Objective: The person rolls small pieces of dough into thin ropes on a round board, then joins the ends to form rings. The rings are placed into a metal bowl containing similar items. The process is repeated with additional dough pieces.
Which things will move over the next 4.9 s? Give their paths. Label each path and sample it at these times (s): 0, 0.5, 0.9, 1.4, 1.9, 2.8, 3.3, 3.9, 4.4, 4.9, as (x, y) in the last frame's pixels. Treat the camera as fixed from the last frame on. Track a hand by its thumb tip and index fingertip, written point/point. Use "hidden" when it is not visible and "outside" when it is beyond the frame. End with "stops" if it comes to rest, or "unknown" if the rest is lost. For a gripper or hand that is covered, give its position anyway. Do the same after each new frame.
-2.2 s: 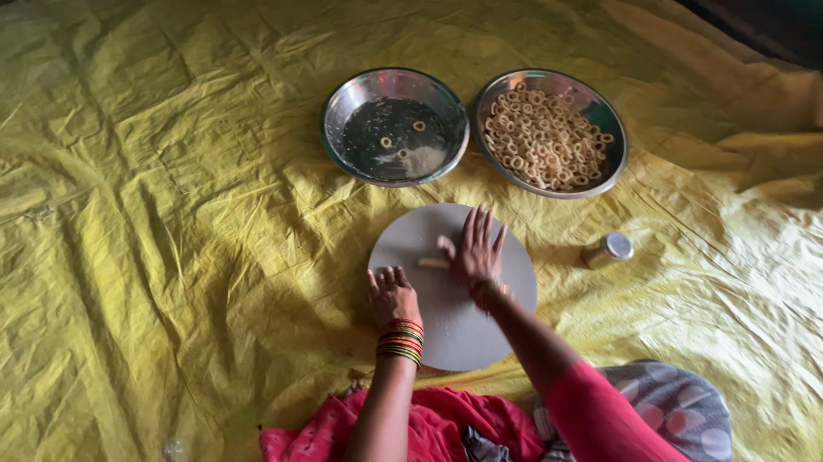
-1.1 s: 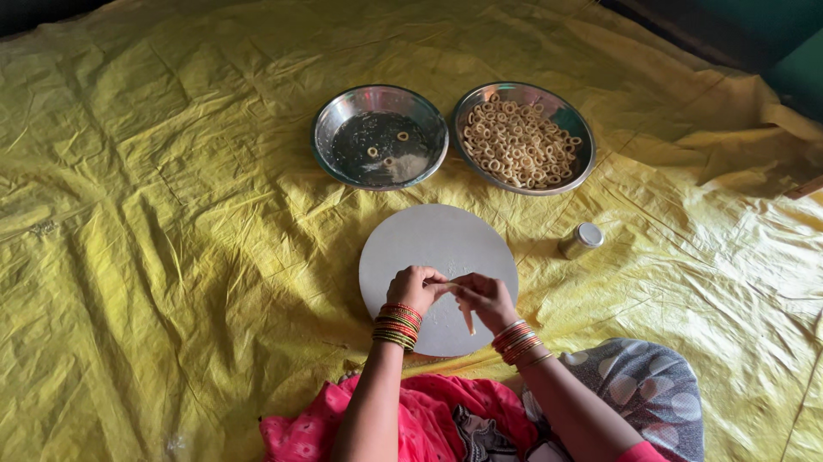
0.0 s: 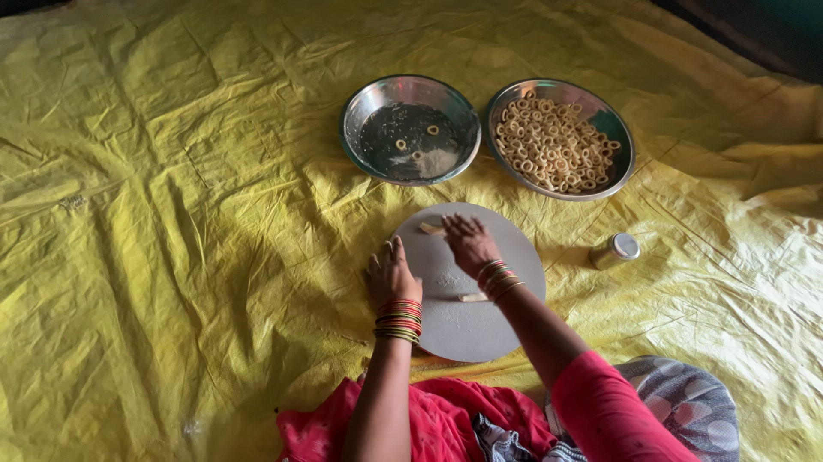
long dough rope: (473, 298) (480, 302) (478, 308) (479, 306) (484, 268) (468, 270) (470, 265) (476, 252) (466, 313) (498, 288)
left hand: (413, 269)/(393, 235) (399, 277)/(392, 250) (395, 273)/(389, 250) (393, 271)/(388, 250) (394, 272)/(389, 252) (395, 278)/(390, 253) (394, 277)/(390, 251) (393, 277)/(390, 250) (398, 285)/(389, 252) (397, 280)/(399, 256)
right hand: (448, 240)/(446, 214) (437, 298)/(460, 254) (435, 317)/(454, 270) (433, 307)/(453, 263) (453, 258)/(492, 222) (465, 250)/(498, 214) (465, 241)/(496, 202) (487, 260)/(482, 251) (467, 284)/(470, 249) (434, 247)/(467, 208)

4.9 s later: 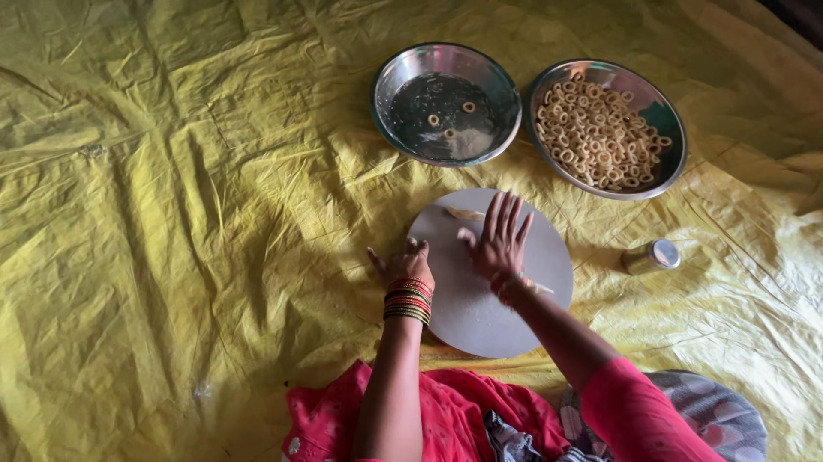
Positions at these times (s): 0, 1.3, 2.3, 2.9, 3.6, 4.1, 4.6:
long dough rope: (521, 282) (495, 317) (475, 278) (486, 253) (502, 249) (534, 289) (505, 296)
short curved dough rope: hidden hidden hidden hidden hidden (469, 249) (439, 213)
left hand: (416, 263)/(420, 238) (416, 254)/(418, 242) (416, 259)/(417, 239) (415, 260)/(418, 238) (473, 250)/(478, 230) (458, 226)/(448, 213) (442, 217)/(417, 198)
right hand: (458, 233)/(498, 196) (427, 314)/(446, 267) (474, 265)/(489, 228) (480, 243)/(513, 208) (512, 262)/(512, 255) (524, 272)/(520, 266) (493, 247)/(525, 215)

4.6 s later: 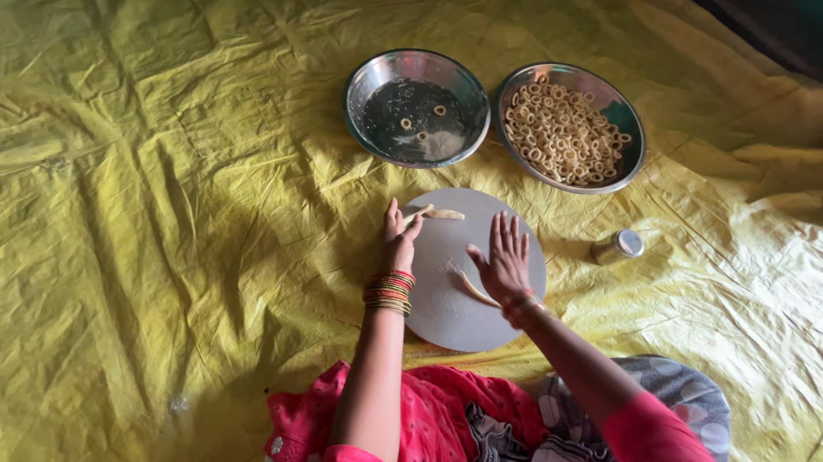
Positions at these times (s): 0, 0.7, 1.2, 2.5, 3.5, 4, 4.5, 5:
long dough rope: (481, 294) (456, 304) (481, 258) (481, 295) (464, 297) (467, 277) (475, 260) (469, 281)
left hand: (417, 219)/(392, 202) (414, 234)/(400, 213) (415, 286)/(366, 235) (408, 297)/(359, 242) stops
right hand: (467, 247)/(497, 214) (437, 310)/(439, 260) (467, 229)/(499, 199) (447, 300)/(463, 248) (472, 270)/(488, 221) (442, 266)/(476, 215) (461, 221)/(497, 183) (431, 311)/(458, 266)

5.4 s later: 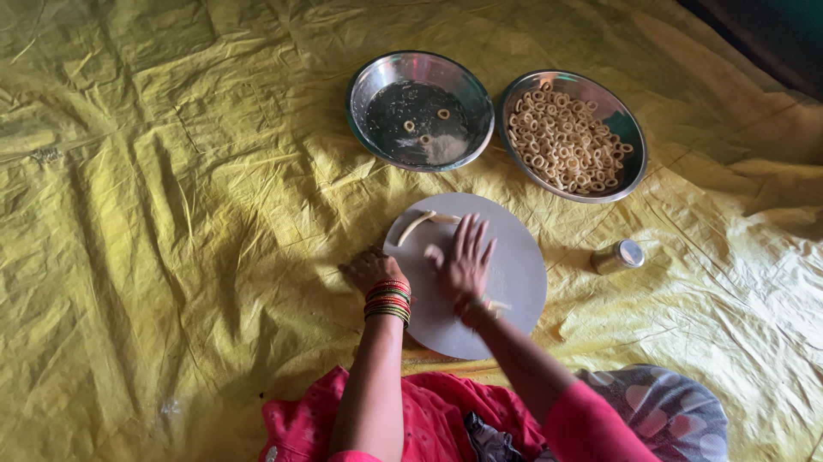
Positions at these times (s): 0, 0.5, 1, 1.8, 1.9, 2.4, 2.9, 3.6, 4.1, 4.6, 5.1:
long dough rope: (473, 295) (473, 301) (472, 304) (469, 309) (478, 295) (475, 288) (475, 286) (456, 310) (452, 302) (456, 303) (462, 292)
left hand: (398, 271)/(363, 244) (393, 262)/(365, 244) (397, 243)/(366, 221) (388, 212)/(335, 174) (389, 215)/(338, 175) (392, 216)/(343, 176) (396, 215)/(351, 180) (396, 221)/(359, 187) (397, 219)/(361, 187) (398, 222)/(363, 191) (400, 226)/(366, 195)
right hand: (430, 251)/(470, 217) (422, 256)/(461, 221) (430, 273)/(461, 233) (400, 317)/(437, 275) (419, 280)/(454, 244) (405, 275)/(443, 241) (406, 272)/(446, 238) (400, 323)/(435, 279) (405, 340)/(445, 293) (420, 335)/(461, 292) (433, 319)/(478, 282)

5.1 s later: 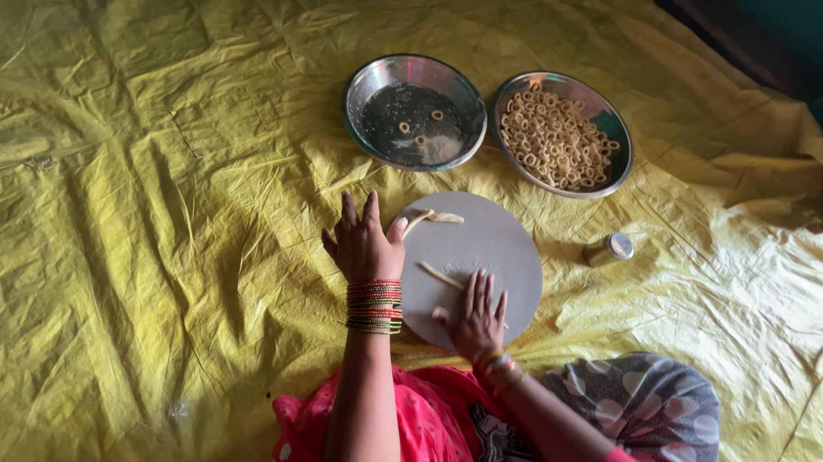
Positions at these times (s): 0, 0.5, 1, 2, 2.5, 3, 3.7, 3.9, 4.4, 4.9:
long dough rope: (460, 286) (469, 290) (465, 302) (490, 267) (479, 283) (490, 269) (499, 269) (506, 270) (525, 275) (525, 276)
left hand: (402, 223)/(369, 193) (403, 223)/(370, 195) (404, 224)/(372, 194) (403, 225)/(373, 196) (401, 229)/(377, 200) (441, 257)/(444, 243) (434, 251)/(434, 256) (432, 253)/(431, 258) (441, 258)/(439, 253) (449, 280)/(452, 271)
right hand: (434, 314)/(476, 276) (442, 318)/(481, 281) (439, 334)/(475, 295) (468, 304)/(508, 274) (462, 328)/(497, 289) (475, 314)/(517, 286) (531, 258)/(552, 242) (515, 265)/(520, 255) (465, 289)/(469, 265) (469, 270)/(464, 260)

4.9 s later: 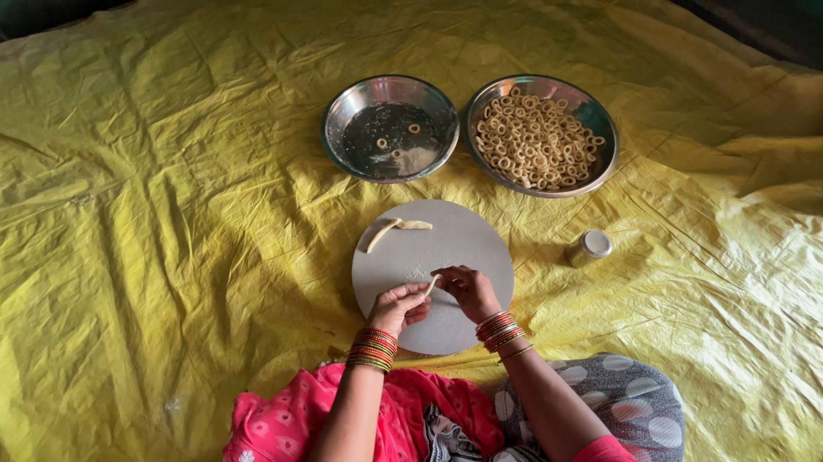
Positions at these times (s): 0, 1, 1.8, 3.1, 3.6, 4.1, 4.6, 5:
long dough rope: (432, 285) (429, 267) (460, 274) (449, 290) (449, 290) (444, 271) (434, 281) (431, 277)
left hand: (421, 293)/(426, 285) (428, 272)/(433, 256) (418, 269)/(411, 251) (422, 273)/(414, 262) (422, 279)/(425, 281) (417, 280)/(428, 271) (436, 293)/(435, 280) (435, 279)/(436, 269)
right hand: (440, 283)/(436, 273) (443, 278)/(435, 277) (449, 277)/(448, 274) (452, 289)/(447, 280) (477, 255)/(477, 247) (454, 284)/(458, 276) (445, 281)/(447, 277) (445, 281)/(442, 264)

